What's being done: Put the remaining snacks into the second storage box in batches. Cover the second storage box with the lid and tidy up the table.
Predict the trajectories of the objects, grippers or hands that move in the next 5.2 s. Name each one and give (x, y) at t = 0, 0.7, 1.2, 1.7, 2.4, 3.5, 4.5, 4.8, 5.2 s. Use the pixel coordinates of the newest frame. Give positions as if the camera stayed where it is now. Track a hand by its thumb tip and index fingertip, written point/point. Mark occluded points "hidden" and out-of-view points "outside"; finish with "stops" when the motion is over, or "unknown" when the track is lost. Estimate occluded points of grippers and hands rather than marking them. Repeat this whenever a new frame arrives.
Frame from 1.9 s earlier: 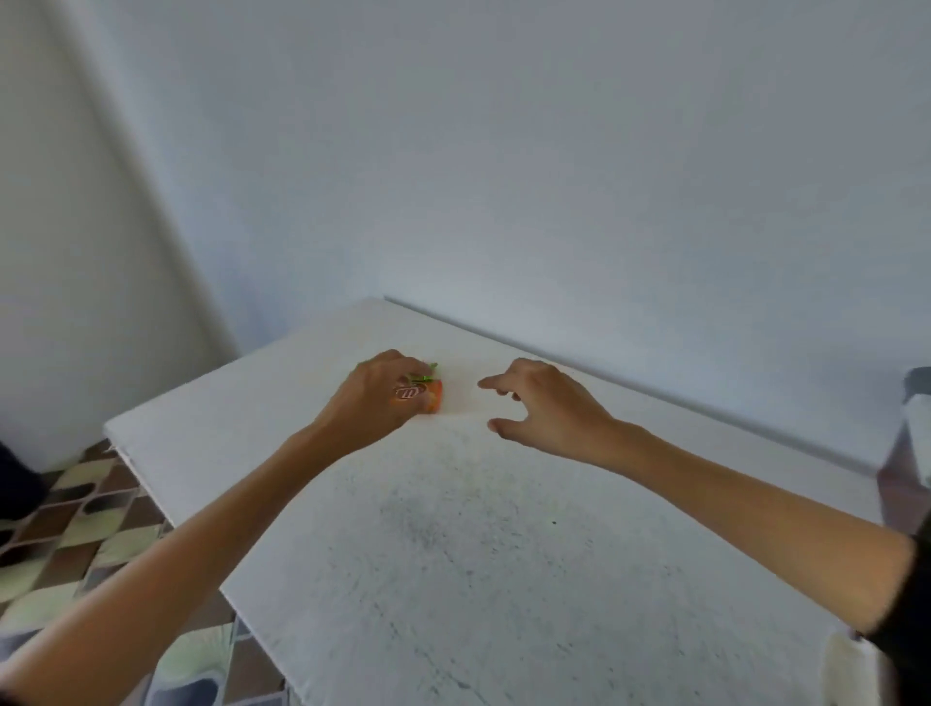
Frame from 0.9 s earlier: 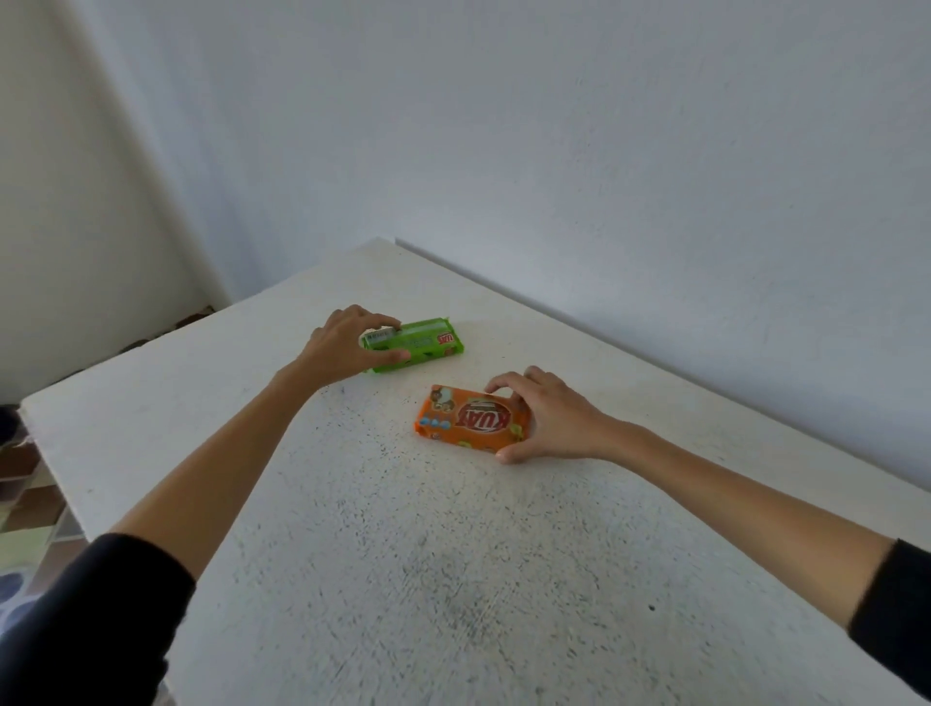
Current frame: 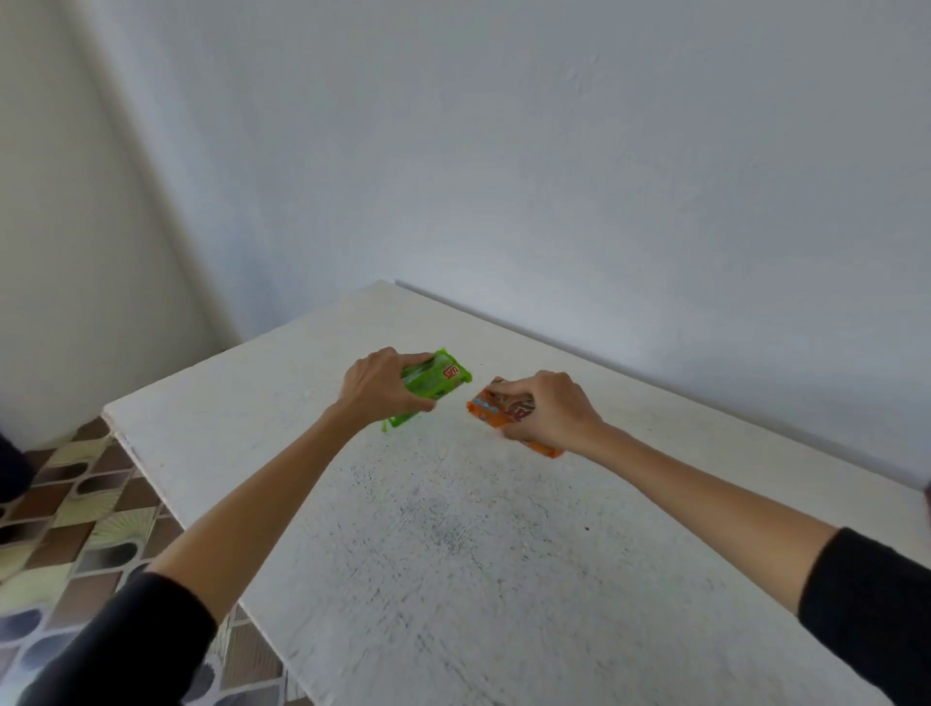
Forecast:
green snack packet: (425, 386) outside outside outside outside outside hidden hidden hidden
orange snack packet: (515, 416) outside outside outside outside outside hidden hidden hidden
left hand: (437, 397)/(432, 347) outside outside outside outside unknown
right hand: (492, 429)/(487, 379) outside outside outside outside unknown

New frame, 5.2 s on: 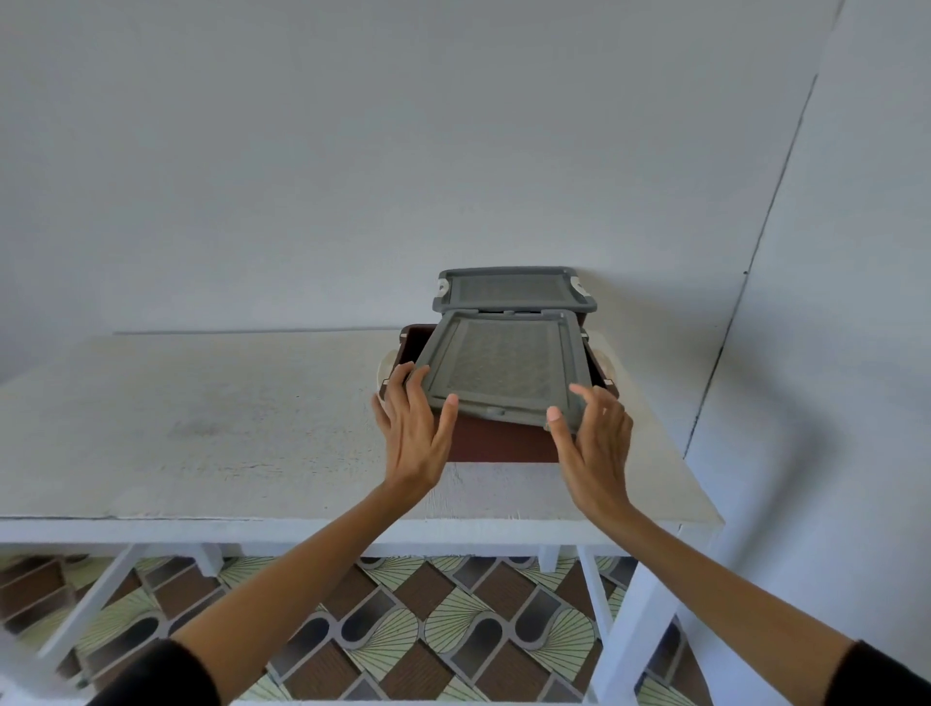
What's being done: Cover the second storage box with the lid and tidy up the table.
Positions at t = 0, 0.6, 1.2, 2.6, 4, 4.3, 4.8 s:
gray plastic lid: (505, 362) (474, 373) (526, 371) (498, 360) stops
left hand: (451, 394)/(428, 367) (387, 390)/(362, 358) (438, 372)/(429, 338) (443, 355)/(427, 331) (435, 356)/(417, 340) (435, 361)/(422, 342) (445, 353)/(432, 333)
right hand: (552, 411)/(565, 390) (495, 438)/(483, 427) (469, 430)/(452, 396) (556, 353)/(579, 333) (536, 361)/(562, 339) stops

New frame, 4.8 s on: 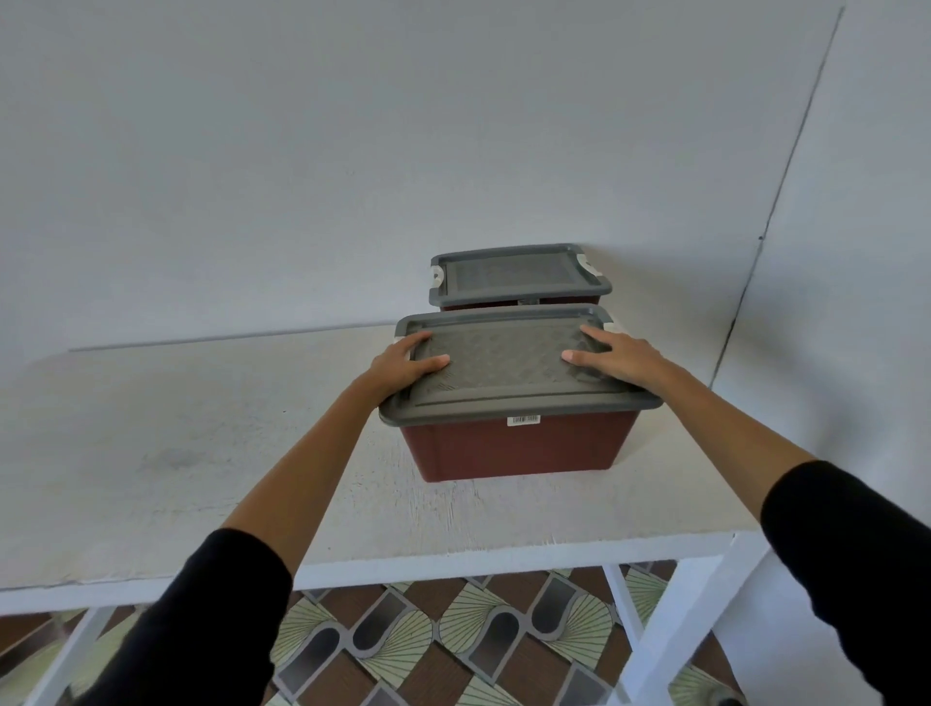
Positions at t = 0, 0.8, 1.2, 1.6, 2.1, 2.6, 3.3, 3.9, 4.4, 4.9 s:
gray plastic lid: (512, 361) (474, 370) (335, 390) (269, 393) (234, 392) (273, 349) (304, 297) (315, 285) stops
maroon storage box: (518, 428) (486, 443) (354, 463) (288, 471) (255, 475) (289, 419) (312, 353) (318, 335) stops
left hand: (452, 355)/(434, 332) (404, 363)/(391, 339) (261, 386)/(262, 360) (202, 382)/(219, 359) (223, 408)/(248, 385) (257, 356)/(275, 352) (289, 303)/(305, 307) (303, 289)/(314, 293) stops
right hand: (564, 353)/(582, 327) (509, 359)/(548, 330) (367, 378)/(419, 345) (300, 388)/(350, 356) (244, 425)/(274, 401) (301, 367)/(308, 355) (328, 311)/(334, 307) (337, 295)/(340, 289) (335, 294)/(339, 286) (330, 289)/(339, 290)

